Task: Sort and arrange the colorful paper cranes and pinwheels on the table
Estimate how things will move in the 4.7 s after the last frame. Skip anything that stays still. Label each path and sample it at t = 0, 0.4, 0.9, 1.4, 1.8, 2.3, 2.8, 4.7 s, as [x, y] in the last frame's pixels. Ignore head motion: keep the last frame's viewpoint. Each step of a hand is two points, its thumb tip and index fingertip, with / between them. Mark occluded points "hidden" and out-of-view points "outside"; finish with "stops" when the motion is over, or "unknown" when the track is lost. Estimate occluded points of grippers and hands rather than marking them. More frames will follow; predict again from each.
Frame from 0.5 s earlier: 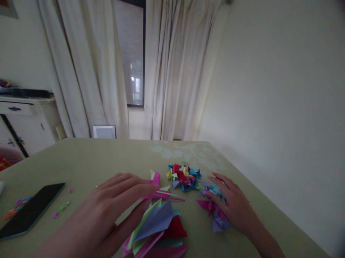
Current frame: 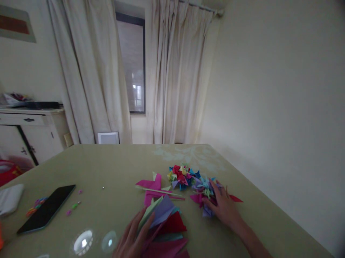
light green paper airplane: [149, 211] [163, 200] [178, 189] [180, 185] hidden hidden hidden hidden
red paper airplane: [175, 224] [188, 212] [202, 200] [207, 197] [201, 187] hidden hidden hidden
purple paper airplane: [162, 211] [174, 203] [187, 195] [190, 190] [181, 183] [172, 176] hidden hidden
pink paper airplane: [167, 248] [182, 236] [197, 224] [175, 217] [181, 192] [183, 195] hidden hidden
magenta paper pinwheel: [151, 188] [151, 188] [128, 210] [135, 212] [128, 222] [137, 227] [170, 234] hidden
light green paper pinwheel: [165, 189] [165, 189] hidden hidden hidden [143, 220] [173, 233] [176, 225]
pile of colorful paper cranes: [209, 193] [182, 178] [156, 178] [157, 178] [159, 180] [156, 185] [147, 184] [145, 182]
right hand: [203, 196]/[209, 180] [179, 177]/[182, 166] [177, 167]/[173, 159] [177, 226]/[173, 195] [170, 182]/[173, 169] [172, 182]/[176, 168] [150, 172]/[151, 162] [148, 178]/[143, 166]

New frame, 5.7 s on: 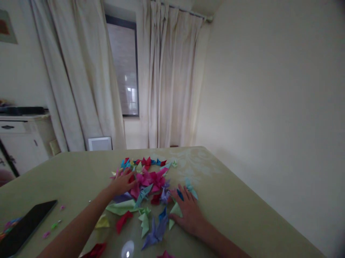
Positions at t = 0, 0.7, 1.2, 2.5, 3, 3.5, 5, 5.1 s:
light green paper airplane: hidden outside outside hidden [167, 237] [172, 211] [165, 213] [168, 210]
red paper airplane: hidden hidden [143, 209] [141, 201] [139, 205] [135, 207] [126, 204] [127, 207]
purple paper airplane: hidden hidden [152, 226] hidden [165, 198] [168, 193] [151, 190] [151, 190]
light blue paper airplane: hidden hidden hidden [127, 208] [116, 215] stops
magenta paper pinwheel: [152, 178] [126, 176] [126, 176] [125, 175] [118, 184] [118, 188] stops
light green paper pinwheel: [175, 213] [153, 196] [163, 177] [163, 177] [160, 181] [164, 177] [158, 170] [158, 170]
purple paper crane: [155, 233] [155, 233] hidden hidden hidden [179, 197] hidden hidden
light blue paper crane: [191, 189] [173, 186] stops
pile of colorful paper cranes: [143, 193] [135, 196] [137, 190] [137, 184] [138, 187] [140, 186] [134, 180] [134, 180]
left hand: [137, 179]/[137, 173] [114, 226]/[119, 205] [146, 243]/[145, 210] [163, 216]/[164, 212] [163, 233]/[164, 215] [168, 213]/[171, 198] [148, 215]/[153, 210] [137, 206]/[141, 202]
right hand: [171, 217]/[171, 191] [149, 187]/[146, 173] [163, 230]/[160, 206] [116, 166]/[118, 165] [136, 164]/[135, 160] [169, 175]/[171, 175] [168, 206]/[166, 204] [170, 204]/[167, 203]

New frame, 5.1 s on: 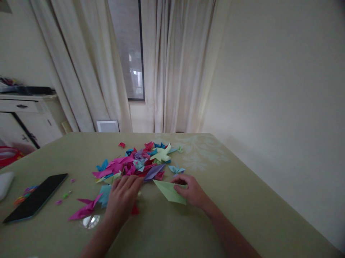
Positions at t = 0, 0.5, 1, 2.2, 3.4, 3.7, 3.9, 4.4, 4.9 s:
light green paper airplane: [171, 192] [164, 198] [164, 199] [176, 213] [173, 199] [173, 197] [172, 191] [172, 193] [169, 194]
red paper airplane: [129, 186] [133, 196] [140, 181] [165, 193] [170, 187] [171, 186] [172, 185] [172, 184] [168, 188]
purple paper airplane: [154, 172] [154, 172] [154, 172] [154, 172] [152, 165] [156, 190] [165, 194] [158, 204] [178, 216]
small yellow origami piece: hidden [138, 186] [138, 186] [138, 186] [141, 197] [142, 200] [143, 196] stops
left hand: [140, 186]/[144, 182] [130, 183]/[131, 183] [138, 176]/[138, 177] [158, 207]/[169, 201] [142, 176]/[145, 172] [156, 205]/[165, 195] [174, 213]/[180, 204] [153, 186]/[154, 186] [151, 192]/[156, 188]
right hand: [173, 187]/[170, 186] [171, 195]/[167, 194] [165, 190]/[166, 191] [173, 194]/[170, 195] [177, 198]/[171, 193] [176, 194]/[172, 194] [172, 191]/[174, 194] [167, 194]/[173, 194] [171, 207]/[172, 200]

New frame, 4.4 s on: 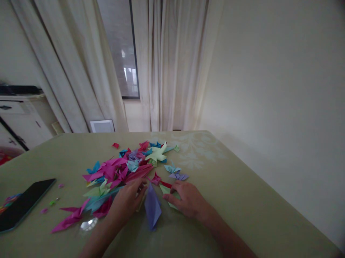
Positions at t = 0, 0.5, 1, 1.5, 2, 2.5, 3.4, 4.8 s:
light green paper airplane: [168, 194] [164, 195] [163, 199] [158, 205] [153, 213] [165, 181] hidden hidden
red paper airplane: [167, 185] [163, 190] [160, 194] [155, 199] [151, 209] [164, 177] [171, 169] [168, 168]
purple paper airplane: [153, 206] [174, 218] [174, 220] [170, 229] [167, 230] [169, 197] [173, 183] hidden
pink paper airplane: [140, 172] [140, 172] [140, 172] [140, 172] [141, 175] [144, 174] [164, 186] [169, 178]
pink paper airplane: hidden hidden hidden hidden hidden hidden [138, 174] [147, 170]
left hand: [148, 188]/[149, 188] [146, 194]/[151, 189] [128, 183]/[131, 179] [128, 179]/[131, 177] [130, 177]/[133, 176] [140, 181]/[136, 177] [157, 199]/[162, 187] [138, 182]/[140, 180]
right hand: [163, 196]/[169, 195] [166, 209]/[168, 200] [171, 209]/[168, 205] [163, 222]/[162, 210] [166, 224]/[162, 219] [170, 191]/[168, 190] [175, 182]/[169, 181] [177, 179]/[172, 174]

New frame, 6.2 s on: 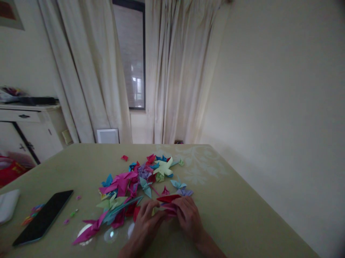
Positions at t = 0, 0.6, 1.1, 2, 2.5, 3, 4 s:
red paper airplane: [169, 198] [193, 182] [208, 172] [203, 167] stops
pink paper airplane: [170, 206] [179, 226] [211, 179] [200, 180] stops
pink paper airplane: [167, 211] [178, 234] [210, 184] [192, 179] stops
light blue paper airplane: [119, 209] [119, 209] [124, 206] [138, 212] [179, 214] [206, 165] [208, 168]
light blue paper airplane: hidden hidden hidden [116, 212] [116, 212] [120, 212] [171, 211]
left hand: [160, 213]/[166, 214] [172, 218]/[172, 223] [117, 217]/[120, 209] [116, 241]/[121, 228] unknown
right hand: [179, 206]/[172, 204] [174, 224]/[169, 218] [211, 179]/[209, 177] [176, 220]/[172, 223] [184, 207]/[182, 203] [209, 161]/[207, 160] [171, 209]/[168, 209]

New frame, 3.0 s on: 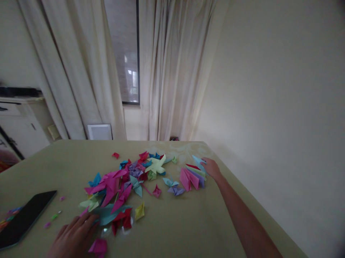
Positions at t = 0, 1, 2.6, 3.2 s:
light blue paper airplane: [107, 214] [159, 213] [191, 171] [191, 171]
purple paper crane: [176, 191] [176, 191] [208, 209] [212, 209]
small magenta origami piece: [98, 248] [98, 248] [118, 247] hidden
right hand: [202, 159]/[201, 158] [160, 211]/[157, 209] [201, 202]/[200, 199] [174, 185]/[171, 184]

